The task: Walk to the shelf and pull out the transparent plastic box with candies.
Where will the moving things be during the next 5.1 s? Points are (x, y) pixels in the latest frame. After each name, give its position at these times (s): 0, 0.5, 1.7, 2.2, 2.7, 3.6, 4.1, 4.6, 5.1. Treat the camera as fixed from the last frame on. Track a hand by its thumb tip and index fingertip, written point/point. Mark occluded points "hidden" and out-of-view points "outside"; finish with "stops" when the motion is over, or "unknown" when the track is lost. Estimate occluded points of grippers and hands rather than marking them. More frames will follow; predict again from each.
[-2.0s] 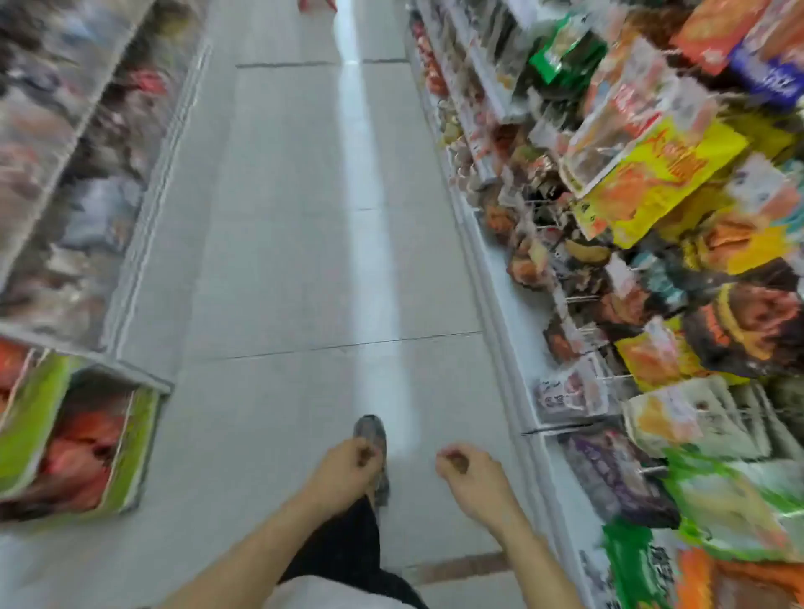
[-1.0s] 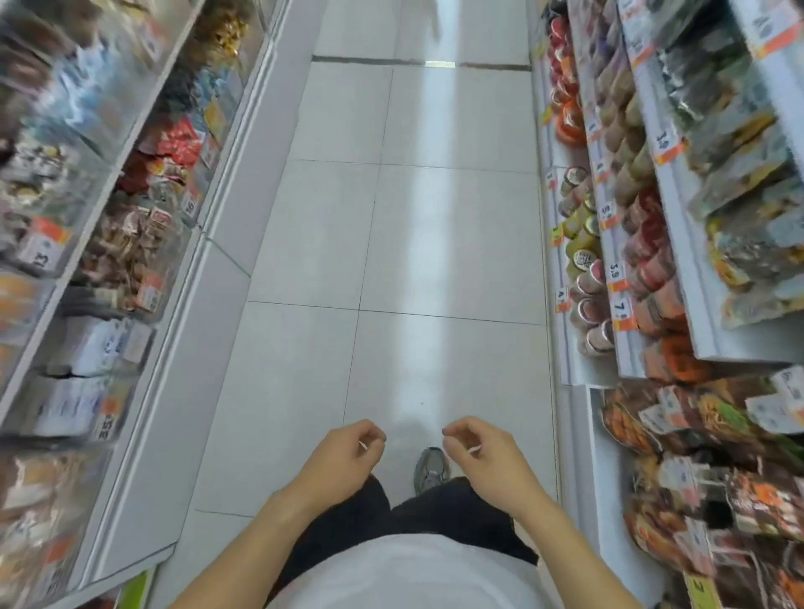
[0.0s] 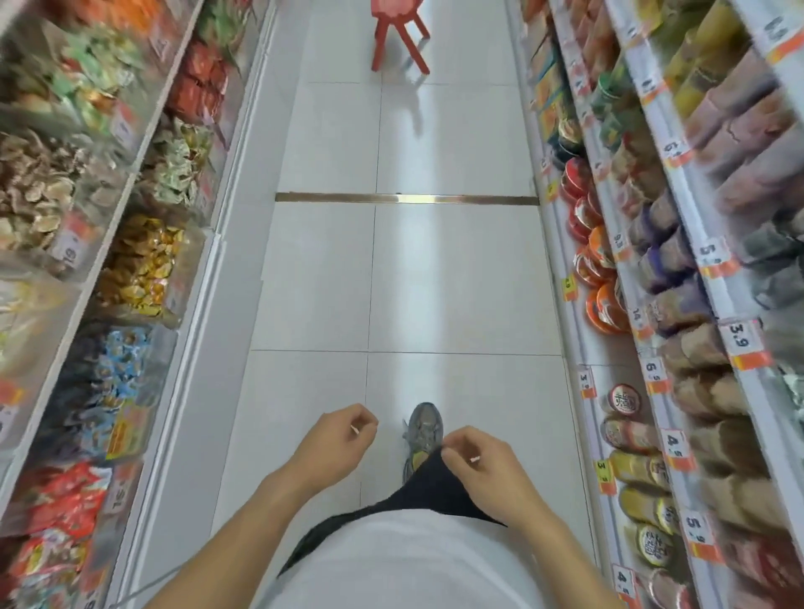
left hand: (374, 423)/(379, 427) (334, 145)/(338, 150) outside outside outside outside outside outside outside
right hand: (447, 452)/(442, 452) (388, 122)/(386, 124) outside outside outside outside outside outside outside

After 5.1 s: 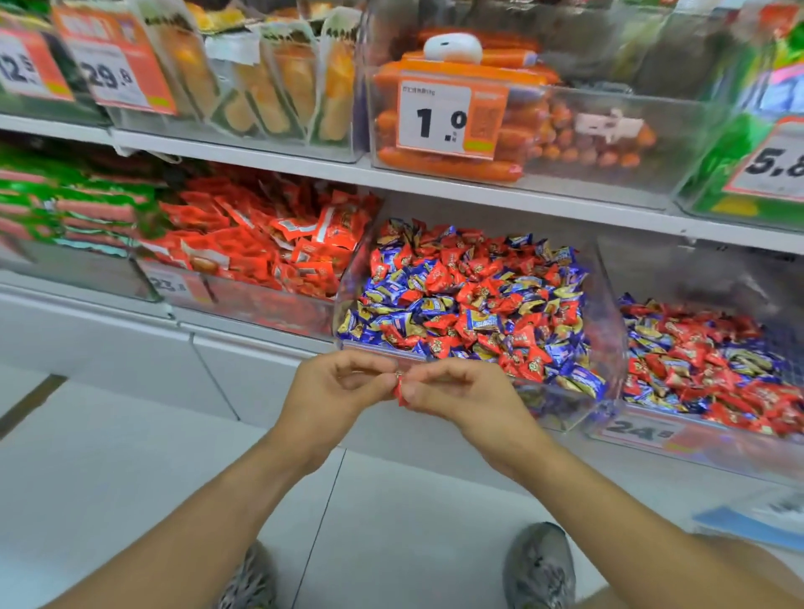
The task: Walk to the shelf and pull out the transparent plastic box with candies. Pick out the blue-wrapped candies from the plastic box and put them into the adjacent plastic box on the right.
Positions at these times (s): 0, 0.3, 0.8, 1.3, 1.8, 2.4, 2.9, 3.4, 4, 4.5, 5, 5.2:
red-wrapped candy: (401, 389) (403, 400) (403, 361) (462, 324) (514, 306) hidden hidden hidden hidden hidden hidden hidden
blue-wrapped candy: hidden hidden hidden hidden hidden hidden (629, 344) (730, 425) (745, 378) hidden hidden hidden
19.8 price tag: (374, 357) (374, 357) (395, 366) (410, 376) (421, 374) (421, 374) (421, 374) (421, 374) (421, 374) hidden hidden hidden
handful of red candies: hidden hidden hidden hidden hidden hidden hidden hidden hidden hidden (731, 388) (750, 360)
left hand: (393, 384)/(392, 371) (388, 386)/(380, 366) (364, 356)/(354, 365) (372, 372)/(366, 382) (419, 340)/(432, 337) (420, 322)/(425, 321) (623, 347)/(608, 358) (659, 422)/(617, 428) (691, 409)/(710, 404) (627, 395)/(654, 380) (667, 347)/(695, 361) (683, 384)/(680, 364)
right hand: (402, 397)/(406, 381) (406, 406)/(407, 381) (404, 371)/(405, 358) (461, 328)/(455, 317) (519, 322)/(509, 306) (474, 331)/(483, 319) (624, 375)/(627, 338) (733, 433)/(731, 400) (754, 383)/(731, 373) (734, 409)/(733, 371) (723, 408)/(721, 385) (739, 370)/(741, 357)

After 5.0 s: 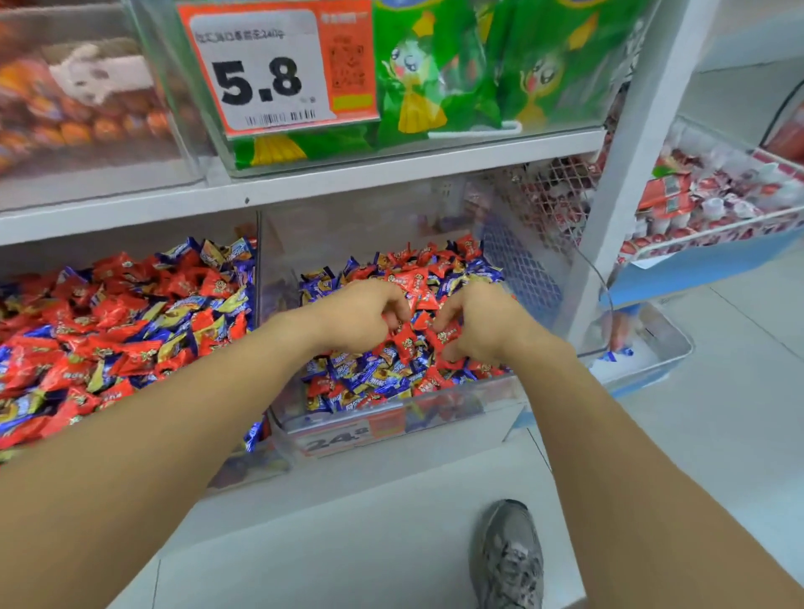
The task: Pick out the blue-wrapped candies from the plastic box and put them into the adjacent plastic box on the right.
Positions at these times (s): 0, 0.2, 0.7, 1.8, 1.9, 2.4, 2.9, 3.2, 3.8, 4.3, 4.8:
handful of red candies: (392, 319) (401, 327) (399, 323) (130, 316) (100, 323) hidden hidden hidden hidden hidden hidden
handful of red candies: (445, 331) (447, 297) (439, 313) (323, 273) (224, 279) hidden hidden hidden hidden hidden hidden
handful of red candies: hidden hidden hidden hidden hidden hidden hidden (386, 308) (368, 298) (336, 325) (316, 338)
handful of red candies: hidden hidden hidden hidden hidden hidden hidden (446, 285) (439, 307) (384, 285) (392, 285)
left hand: (372, 316)/(407, 318) (403, 347)/(402, 323) (390, 338)/(406, 315) (148, 318)/(162, 280) (96, 329)/(121, 296) (158, 338)/(200, 306) (395, 357)/(402, 294) (375, 308)/(389, 304) (374, 296)/(373, 286) (336, 340)/(346, 312) (318, 346)/(328, 320)
right hand: (442, 357)/(438, 331) (440, 313)/(440, 297) (431, 349)/(422, 302) (302, 276)/(300, 274) (195, 287)/(184, 281) (349, 293)/(339, 285) (420, 318)/(416, 288) (440, 289)/(442, 281) (439, 318)/(450, 309) (391, 303)/(371, 288) (388, 294)/(378, 290)

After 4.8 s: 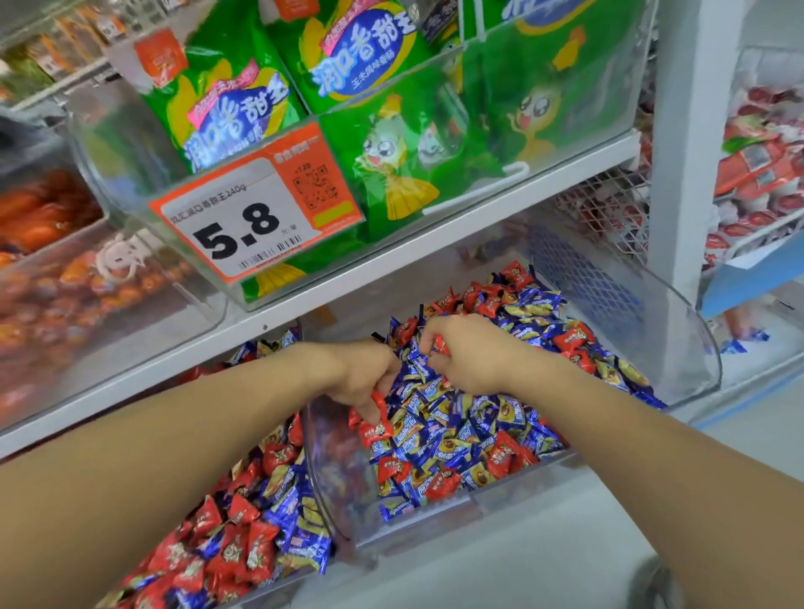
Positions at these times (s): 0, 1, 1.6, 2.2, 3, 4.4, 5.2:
handful of red candies: (374, 414) (359, 373) (144, 431) hidden hidden hidden hidden
handful of red candies: (438, 345) (481, 370) (221, 397) hidden hidden hidden hidden
handful of red candies: hidden hidden hidden hidden (439, 303) (372, 382) (325, 391)
handful of red candies: hidden hidden hidden hidden (484, 297) (460, 356) (415, 373)
left hand: (378, 423)/(383, 393) (383, 348)/(386, 370) (169, 426)/(155, 395) (390, 339)/(401, 319) (418, 309)/(443, 286) (362, 388)/(373, 378) (352, 397)/(352, 378)
right hand: (435, 356)/(425, 353) (457, 415)/(456, 384) (190, 418)/(225, 392) (463, 349)/(446, 291) (483, 304)/(476, 294) (455, 360)/(460, 324) (406, 378)/(420, 392)

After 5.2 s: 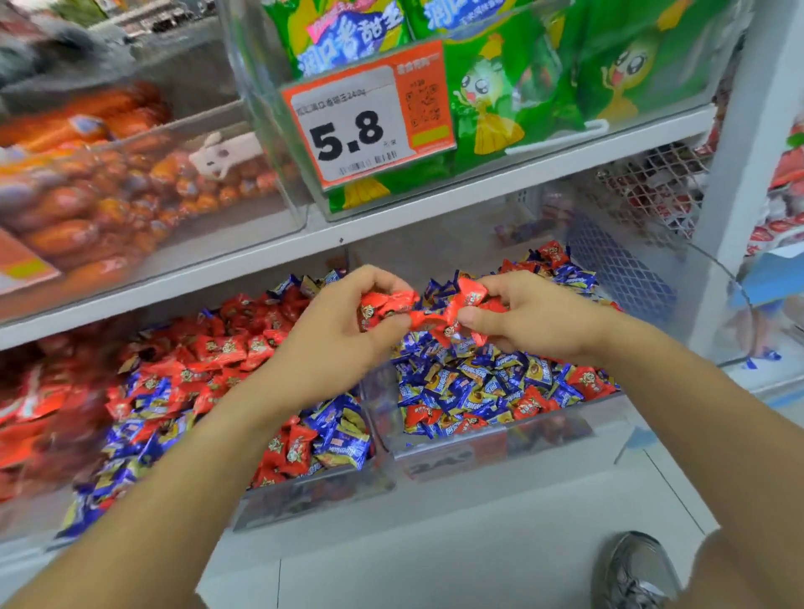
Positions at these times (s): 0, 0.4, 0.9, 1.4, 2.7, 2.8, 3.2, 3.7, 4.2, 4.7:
handful of red candies: (387, 308) (190, 328) hidden hidden hidden hidden hidden hidden hidden hidden
handful of red candies: (465, 311) (291, 298) hidden hidden hidden hidden hidden hidden hidden hidden
handful of red candies: hidden hidden hidden hidden (439, 386) (444, 367) (481, 362) (528, 378) (563, 355) (560, 348)
handful of red candies: hidden hidden hidden hidden (493, 399) (493, 402) (559, 344) (582, 368) (604, 332) (606, 317)
left hand: (410, 317)/(414, 300) (203, 329)/(197, 327) (284, 329)/(295, 317) (485, 424)/(494, 399) (438, 408)/(433, 396) (453, 388)/(448, 381) (479, 371)/(484, 375) (546, 347)/(550, 370) (590, 367)/(588, 377) (582, 354)/(569, 356)
right hand: (456, 314)/(466, 329) (279, 306)/(304, 298) (448, 305)/(430, 307) (552, 408)/(525, 380) (499, 418)/(482, 389) (504, 415)/(477, 395) (563, 365)/(558, 343) (582, 406)/(555, 369) (608, 349)/(603, 329) (596, 326)/(605, 309)

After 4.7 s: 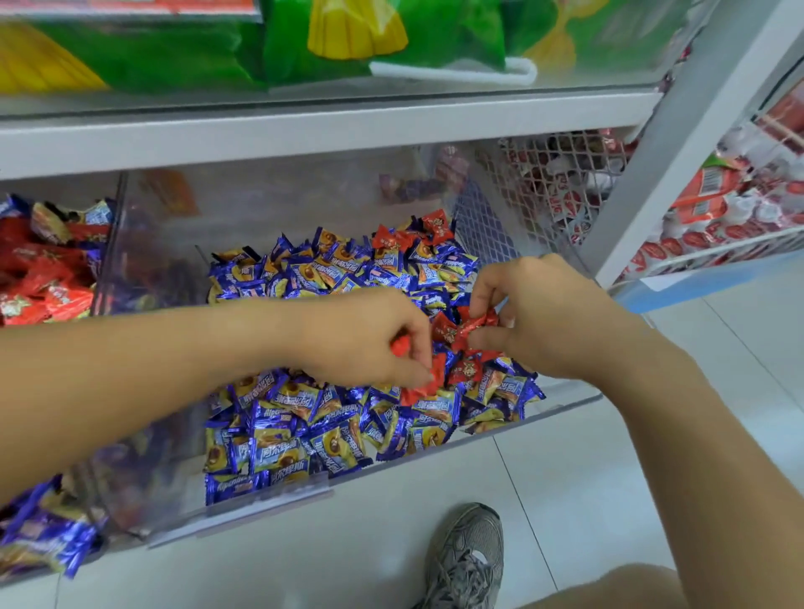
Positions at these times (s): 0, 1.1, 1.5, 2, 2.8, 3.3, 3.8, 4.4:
handful of red candies: (417, 367) (414, 344) (244, 346) outside hidden hidden hidden hidden
handful of red candies: (475, 329) (480, 345) (364, 347) outside hidden hidden hidden hidden
handful of red candies: hidden hidden hidden hidden hidden (375, 351) (378, 308) (388, 242)
handful of red candies: hidden hidden hidden hidden (468, 347) (467, 332) (478, 299) (471, 259)
left hand: (440, 378)/(426, 378) (428, 362)/(413, 341) (278, 296)/(260, 356) outside (417, 350)/(408, 327) (362, 325)/(389, 326) (384, 303)/(358, 312) (377, 253)/(376, 238)
right hand: (463, 339)/(475, 320) (469, 369)/(466, 340) (360, 357)/(356, 328) outside/(34, 282) (453, 397)/(459, 355) (489, 329)/(469, 315) (473, 293)/(469, 264) (462, 262)/(446, 242)

